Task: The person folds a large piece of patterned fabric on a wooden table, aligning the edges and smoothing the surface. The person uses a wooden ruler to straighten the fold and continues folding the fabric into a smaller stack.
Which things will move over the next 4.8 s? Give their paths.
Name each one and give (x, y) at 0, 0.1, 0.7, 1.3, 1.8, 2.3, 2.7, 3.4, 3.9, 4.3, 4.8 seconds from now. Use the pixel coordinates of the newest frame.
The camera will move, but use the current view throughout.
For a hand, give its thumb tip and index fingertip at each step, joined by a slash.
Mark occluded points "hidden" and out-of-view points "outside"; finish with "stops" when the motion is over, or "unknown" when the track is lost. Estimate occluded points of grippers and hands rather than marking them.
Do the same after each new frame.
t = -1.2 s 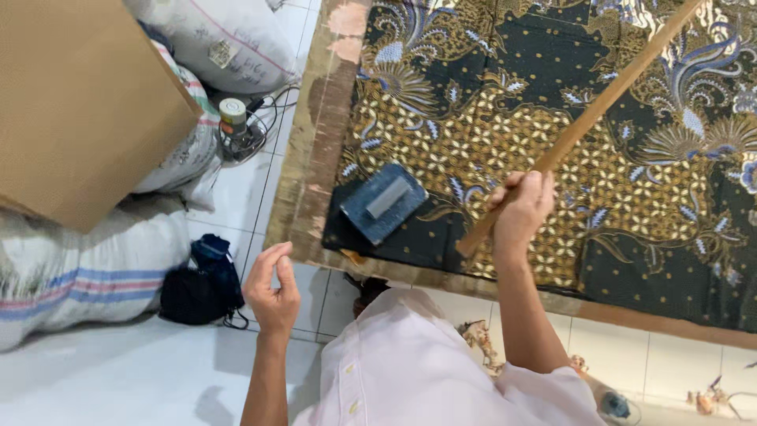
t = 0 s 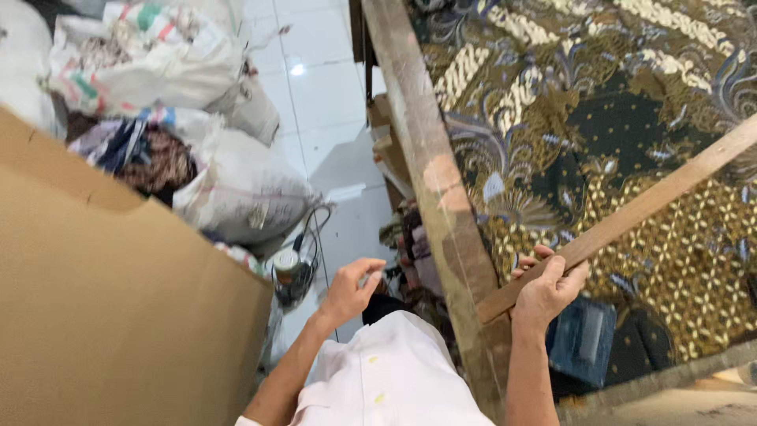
long wooden ruler: (627, 217) (633, 184) (559, 226) (531, 251) (540, 238) (539, 239) (534, 259) (531, 280) (569, 272) (568, 192) (538, 106)
left hand: (376, 272)/(380, 262) (380, 248)/(384, 239) (447, 142)/(455, 137) (460, 127)/(464, 128) (454, 133)/(463, 134) (461, 144)/(469, 144) (474, 195)/(492, 187) (486, 213)/(499, 210) (459, 158)/(481, 154) (441, 105)/(454, 101) (431, 29)/(443, 22)
right hand: (558, 253)/(566, 243) (563, 225)/(565, 217) (515, 252)/(533, 247) (509, 261)/(522, 261) (498, 232)/(500, 225) (499, 239)/(501, 230) (519, 261)/(530, 269) (502, 263)/(511, 263) (527, 267)/(544, 273) (531, 218)/(560, 215) (514, 179)/(534, 165)

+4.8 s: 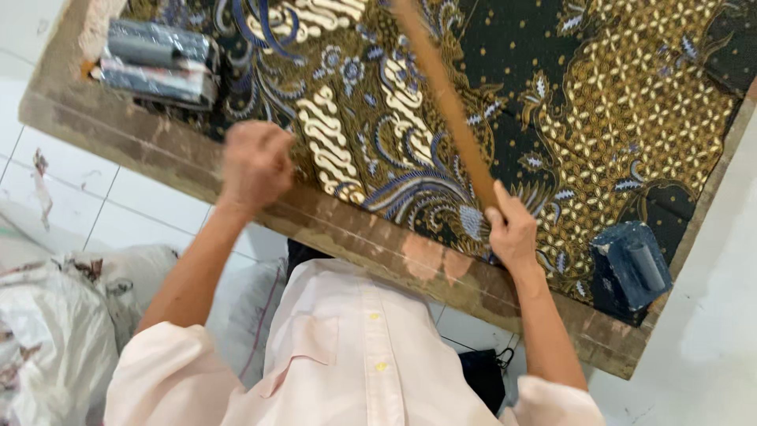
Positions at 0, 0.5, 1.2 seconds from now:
long wooden ruler: (447, 106) outside outside
worn blue and white block weight with handle: (160, 64) (194, 92) (237, 186)
left hand: (280, 150)/(286, 135) (187, 102)/(169, 20) (170, 186)/(206, 126)
right hand: (495, 204)/(502, 177) (430, 44)/(441, 15) (428, 59)/(442, 32)

